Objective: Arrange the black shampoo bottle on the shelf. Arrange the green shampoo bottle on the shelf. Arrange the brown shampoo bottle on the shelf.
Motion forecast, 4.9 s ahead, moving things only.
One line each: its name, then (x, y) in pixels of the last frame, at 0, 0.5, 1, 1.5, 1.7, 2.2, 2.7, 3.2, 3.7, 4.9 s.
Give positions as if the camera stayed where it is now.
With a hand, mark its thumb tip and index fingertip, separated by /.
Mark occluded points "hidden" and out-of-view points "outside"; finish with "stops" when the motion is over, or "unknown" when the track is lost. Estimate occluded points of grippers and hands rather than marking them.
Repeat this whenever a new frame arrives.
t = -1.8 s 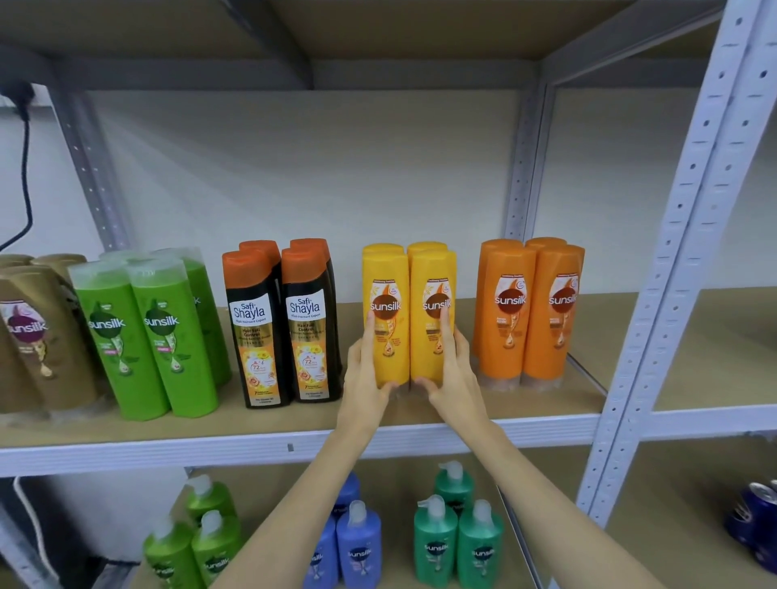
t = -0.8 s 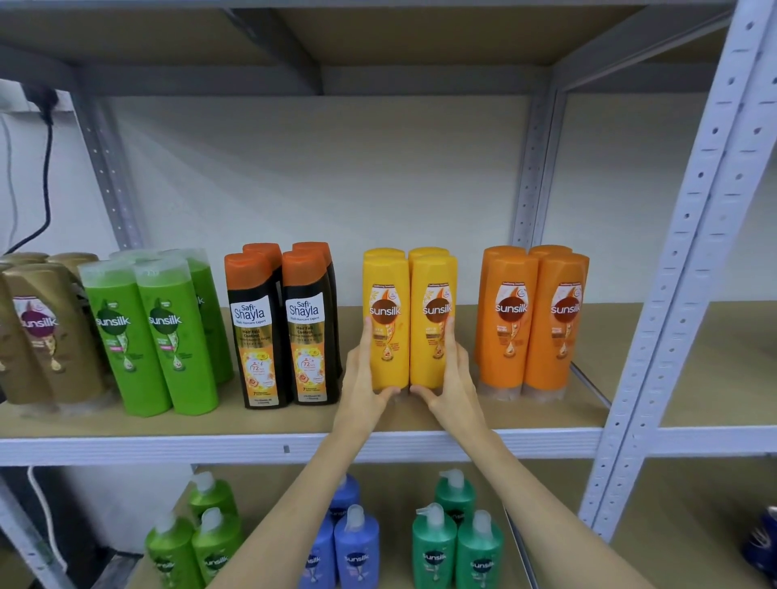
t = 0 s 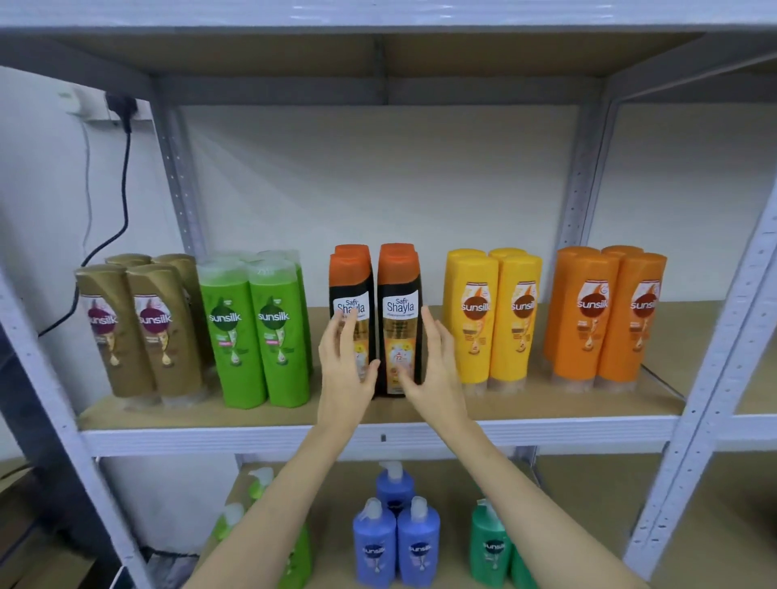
black Safi Shayla bottle: (352, 325) (354, 324) (355, 323) (358, 323) (372, 324) stops
black Safi Shayla bottle: (399, 324) (403, 323) (407, 322) (408, 321) (421, 321) stops
slim green Sunsilk bottle: (232, 335) (232, 335) (232, 335) (232, 335) (232, 335) (236, 333) (235, 332) (238, 332) (241, 332) (254, 331)
slim green Sunsilk bottle: (280, 334) (280, 334) (280, 334) (280, 334) (280, 334) (283, 331) (280, 330) (285, 329) (290, 329) (303, 330)
left hand: (372, 358)/(351, 309) (361, 376)/(328, 310) (360, 372)/(331, 310) (357, 365)/(327, 310) (301, 345)/(295, 309) (252, 389)/(199, 325) (245, 386)/(196, 323) (245, 385)/(197, 322) (249, 384)/(199, 322) (140, 382)/(95, 329)
right hand: (398, 361)/(424, 307) (382, 379)/(418, 314) (385, 372)/(414, 311) (380, 366)/(410, 310) (346, 339)/(362, 297) (260, 394)/(294, 323) (261, 387)/(285, 321) (265, 386)/(289, 320) (271, 387)/(295, 320) (158, 388)/(159, 324)

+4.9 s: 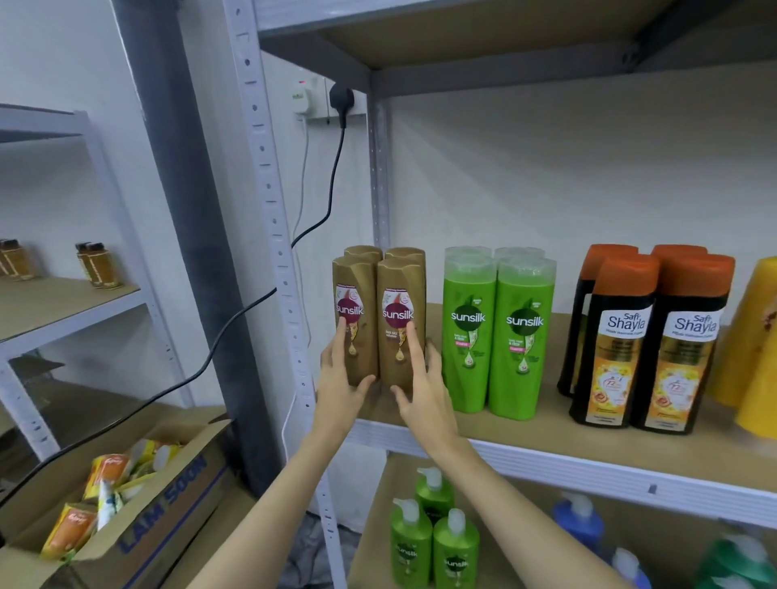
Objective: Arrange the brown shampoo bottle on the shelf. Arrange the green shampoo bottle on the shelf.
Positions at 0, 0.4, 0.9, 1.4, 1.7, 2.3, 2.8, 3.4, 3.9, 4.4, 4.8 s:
lime green Sunsilk pump bottle: (412, 549) (412, 549) (412, 549) (412, 549) (412, 549) (412, 549) (412, 576) (414, 555) (414, 546) (412, 543) (409, 538)
left hand: (373, 374)/(342, 318) (370, 370)/(343, 317) (370, 368)/(342, 318) (370, 371)/(346, 328) (381, 433)/(379, 423) (419, 529)/(404, 494) (433, 577)/(401, 536) (430, 565)/(392, 523) (430, 562)/(392, 519) (431, 556)/(390, 521) (455, 546)/(443, 511)
right hand: (391, 383)/(412, 321) (392, 380)/(411, 319) (393, 379)/(411, 317) (397, 391)/(409, 335) (409, 455)/(399, 420) (445, 539)/(465, 496) outside/(477, 553) (441, 578)/(477, 550) (439, 573)/(476, 544) (438, 569)/(484, 535) (462, 510)/(459, 489)

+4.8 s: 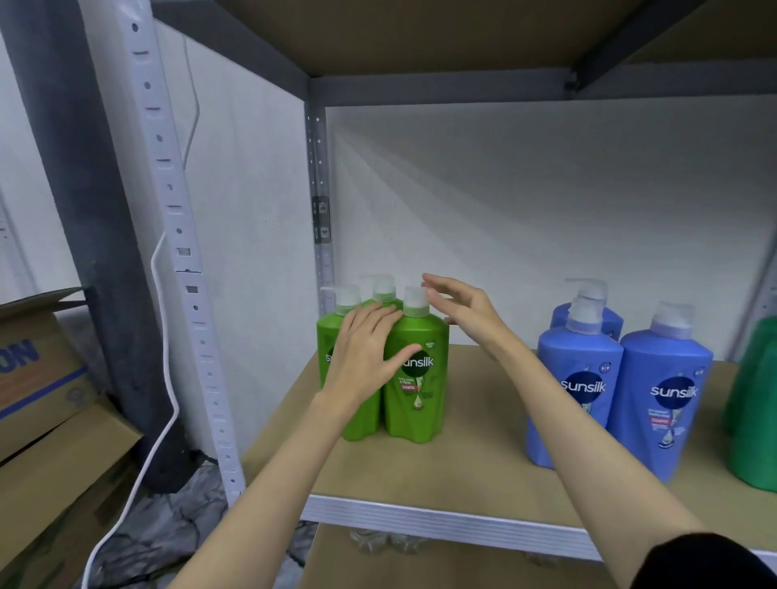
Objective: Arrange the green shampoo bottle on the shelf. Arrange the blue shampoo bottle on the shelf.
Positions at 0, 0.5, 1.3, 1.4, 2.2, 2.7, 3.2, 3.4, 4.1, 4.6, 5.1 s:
blue Sunsilk pump bottle: (575, 396) (575, 396) (575, 396) (575, 396) (575, 396) (559, 393) (551, 388) (549, 385) (546, 381) (552, 383) (557, 384)
blue Sunsilk pump bottle: (659, 403) (659, 403) (659, 403) (659, 403) (659, 403) (645, 402) (639, 398) (635, 394) (633, 390) (645, 390) (646, 392)
left hand: (418, 344)/(398, 313) (417, 347)/(397, 315) (416, 347)/(396, 314) (417, 347)/(397, 314) (431, 336)/(410, 299) (618, 449)/(557, 370) (593, 448)/(550, 370) (592, 441)/(548, 365) (581, 430)/(538, 359) (582, 403)/(534, 343) (563, 359)/(550, 317)
right hand: (427, 293)/(422, 277) (414, 297)/(408, 286) (395, 293)/(410, 289) (405, 293)/(409, 286) (468, 301)/(479, 266) (651, 451)/(706, 397) (627, 461)/(701, 394) (624, 455)/(689, 386) (615, 448)/(677, 380) (643, 403)/(692, 360) (571, 299)/(569, 283)

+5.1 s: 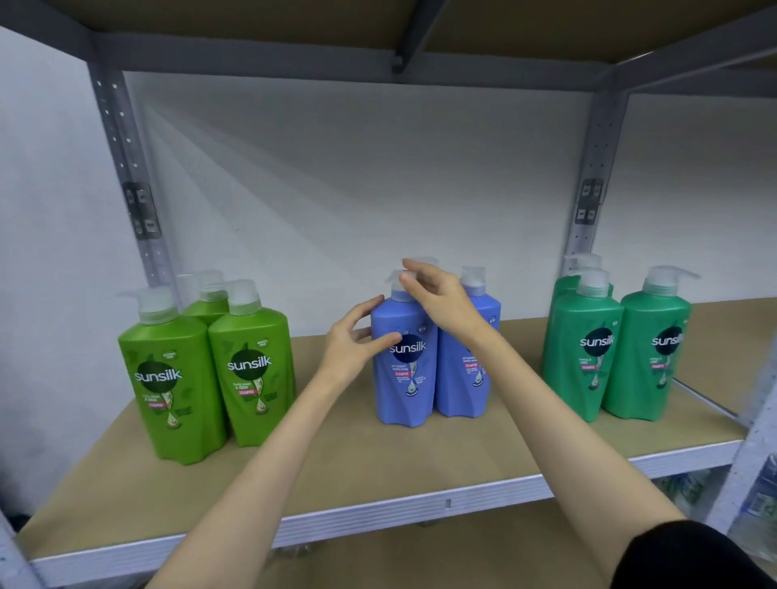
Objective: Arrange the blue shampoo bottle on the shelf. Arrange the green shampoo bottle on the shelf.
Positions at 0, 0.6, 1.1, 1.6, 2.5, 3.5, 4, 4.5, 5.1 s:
left hand: (399, 336)/(386, 297) (402, 337)/(385, 298) (403, 337)/(383, 294) (482, 273)/(466, 252) (463, 305)/(459, 282) (464, 331)/(443, 302) (464, 331)/(444, 303) (515, 351)/(510, 317) (589, 408)/(566, 325)
right hand: (400, 278)/(402, 262) (389, 275)/(398, 268) (416, 299)/(425, 276) (465, 340)/(494, 290) (475, 330)/(486, 295) (460, 270)/(466, 267) (460, 270)/(461, 270) (572, 337)/(587, 313) (618, 394)/(678, 334)

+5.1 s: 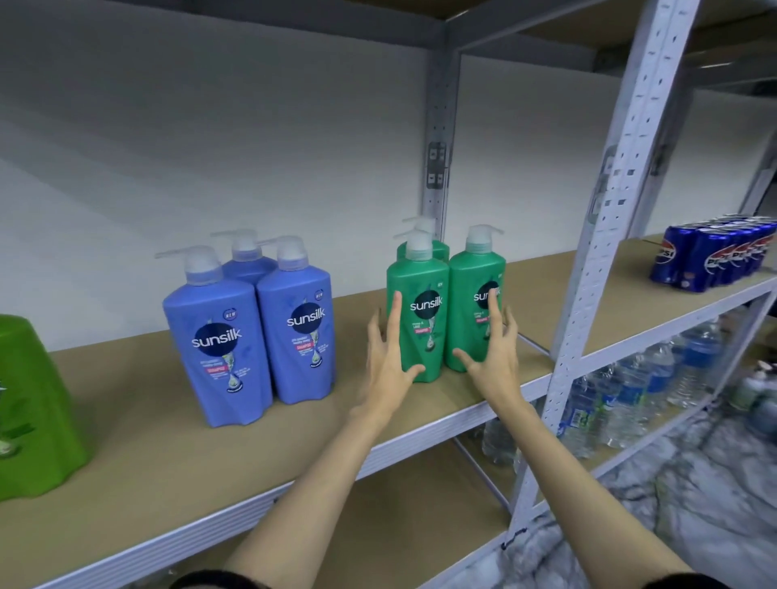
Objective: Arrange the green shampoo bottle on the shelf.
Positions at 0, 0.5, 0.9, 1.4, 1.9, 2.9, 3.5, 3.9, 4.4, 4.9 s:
teal green Sunsilk pump bottle: (475, 310) (467, 305) (463, 302) stops
left hand: (426, 370)/(393, 291) (423, 359)/(394, 290) (422, 356)/(391, 289) (422, 352)/(390, 288) (414, 255)/(403, 236) (458, 286)/(445, 249) (453, 283)/(449, 251) (453, 285)/(449, 253) (454, 286)/(449, 254) (451, 291)/(450, 252)
right hand: (453, 351)/(493, 288) (450, 345)/(495, 283) (447, 341)/(486, 280) (447, 338)/(490, 279) (407, 274)/(429, 252) (489, 220)/(474, 216) (466, 223)/(460, 219) (462, 228)/(463, 228) stops

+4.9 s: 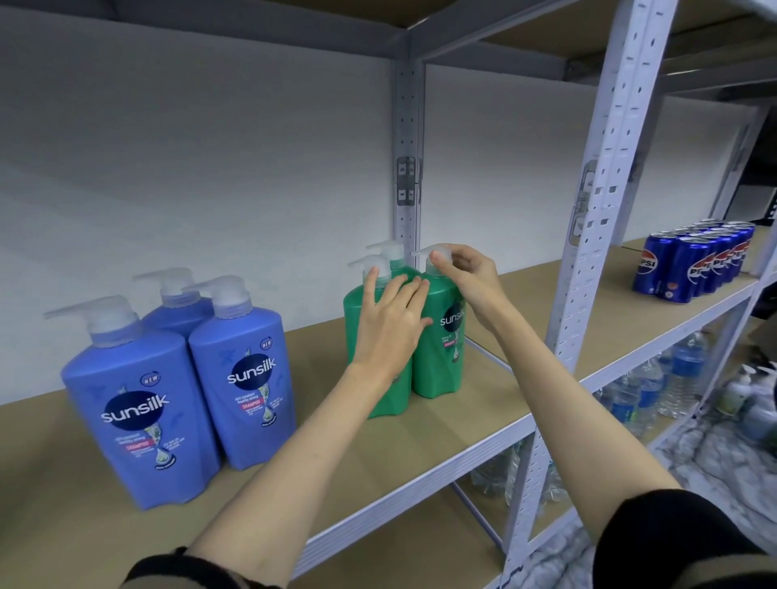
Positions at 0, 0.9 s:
left hand: (425, 324)/(421, 281) (394, 383)/(355, 334)
right hand: (431, 254)/(433, 250) (418, 379)/(456, 322)

